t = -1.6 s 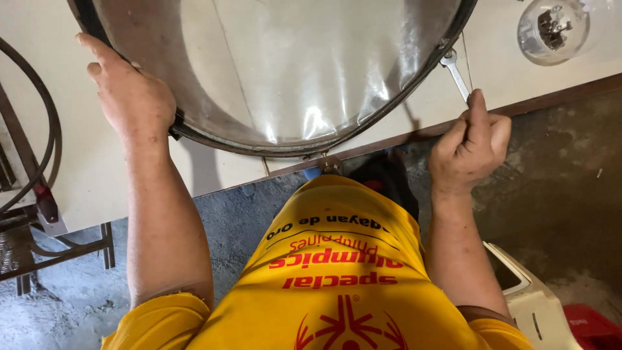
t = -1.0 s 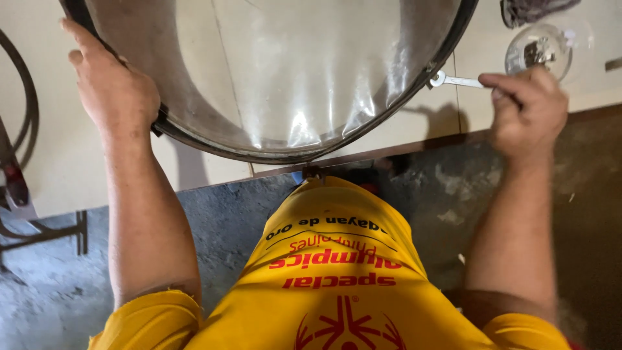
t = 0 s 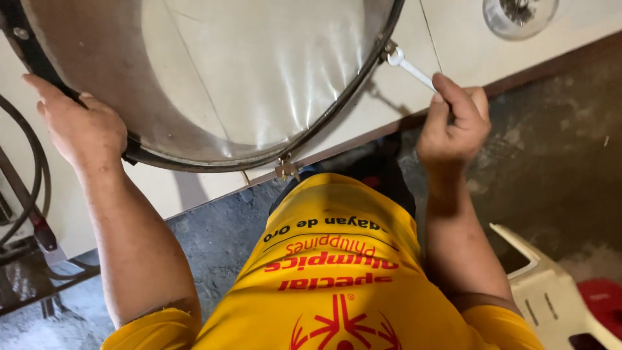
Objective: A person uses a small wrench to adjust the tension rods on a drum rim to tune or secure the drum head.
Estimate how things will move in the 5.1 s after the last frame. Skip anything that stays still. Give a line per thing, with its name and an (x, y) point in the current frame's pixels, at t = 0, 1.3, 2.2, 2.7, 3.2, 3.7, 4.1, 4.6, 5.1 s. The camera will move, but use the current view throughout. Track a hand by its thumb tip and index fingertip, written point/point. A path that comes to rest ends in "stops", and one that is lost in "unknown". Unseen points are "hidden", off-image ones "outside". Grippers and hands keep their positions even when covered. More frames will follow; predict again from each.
small silver open-end wrench: (416, 73) (400, 75) (410, 20) (423, 67) (412, 73) (410, 68) (409, 26) (419, 64) (408, 71)
left hand: (80, 98)/(21, 78) (84, 102)/(22, 80) (84, 108)/(46, 81) (84, 105)/(21, 81) (87, 100)/(25, 81) (88, 103)/(24, 82) (87, 109)/(25, 84) (82, 104)/(22, 84) (87, 100)/(25, 82)
right hand: (441, 95)/(440, 77) (413, 111)/(416, 91) outside (459, 68)/(448, 54) (434, 97)/(430, 78) (434, 89)/(429, 69) outside (451, 67)/(444, 58) (430, 95)/(427, 80)

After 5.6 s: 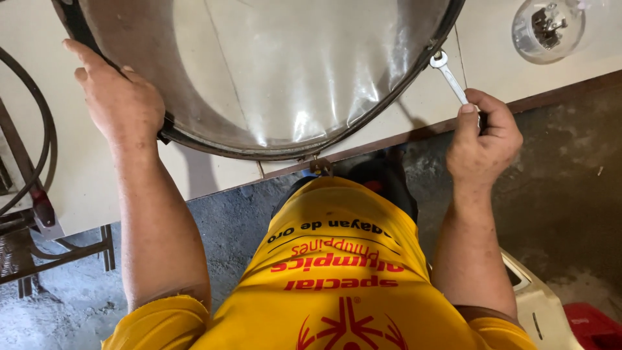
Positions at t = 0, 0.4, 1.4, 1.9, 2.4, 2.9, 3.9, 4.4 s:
small silver open-end wrench: (452, 81) (451, 82) (462, 34) (484, 53) (461, 78) (455, 81) (441, 83) (465, 68)
right hand: (470, 107)/(470, 92) (468, 109)/(467, 94) (490, 7)/(477, 9) (519, 53)/(509, 49) (485, 98)/(480, 84) (474, 105)/(472, 90) (450, 112)/(451, 99) (491, 75)/(485, 63)

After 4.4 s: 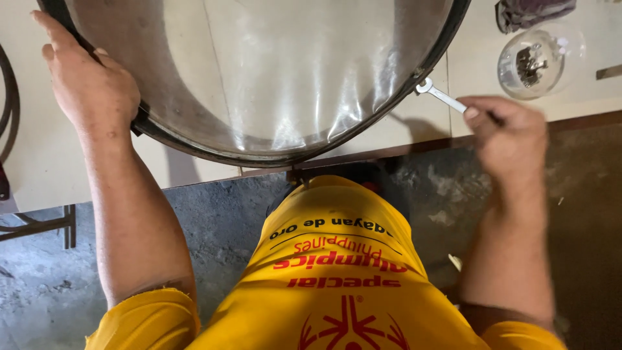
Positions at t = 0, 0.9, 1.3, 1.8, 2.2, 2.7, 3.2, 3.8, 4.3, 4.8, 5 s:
small silver open-end wrench: (446, 98) (437, 108) (432, 105) (432, 109) (429, 108) (427, 111) (429, 113) (428, 113) (430, 109) (434, 103) (445, 93)
right hand: (469, 109)/(465, 96) (456, 121)/(455, 113) (447, 127)/(446, 117) (444, 132)/(442, 124) (437, 133)/(433, 126) (435, 133)/(432, 127) (438, 137)/(434, 132) (437, 137)/(434, 129) (440, 133)/(434, 124) (447, 119)/(446, 110) (463, 99)/(461, 94)

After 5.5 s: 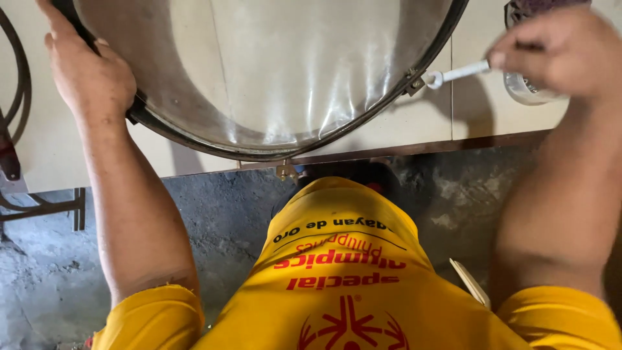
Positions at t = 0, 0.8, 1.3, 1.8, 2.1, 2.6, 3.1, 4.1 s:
small silver open-end wrench: (463, 72) (432, 107) (426, 107) (425, 109) (449, 117) (424, 107) (427, 108) (426, 113)
right hand: (489, 57)/(489, 61) (445, 127)/(434, 130) (435, 125)/(423, 136) (435, 129)/(425, 141) (455, 136)/(453, 144) (439, 126)/(426, 130) (442, 124)/(429, 135) (440, 131)/(428, 144)

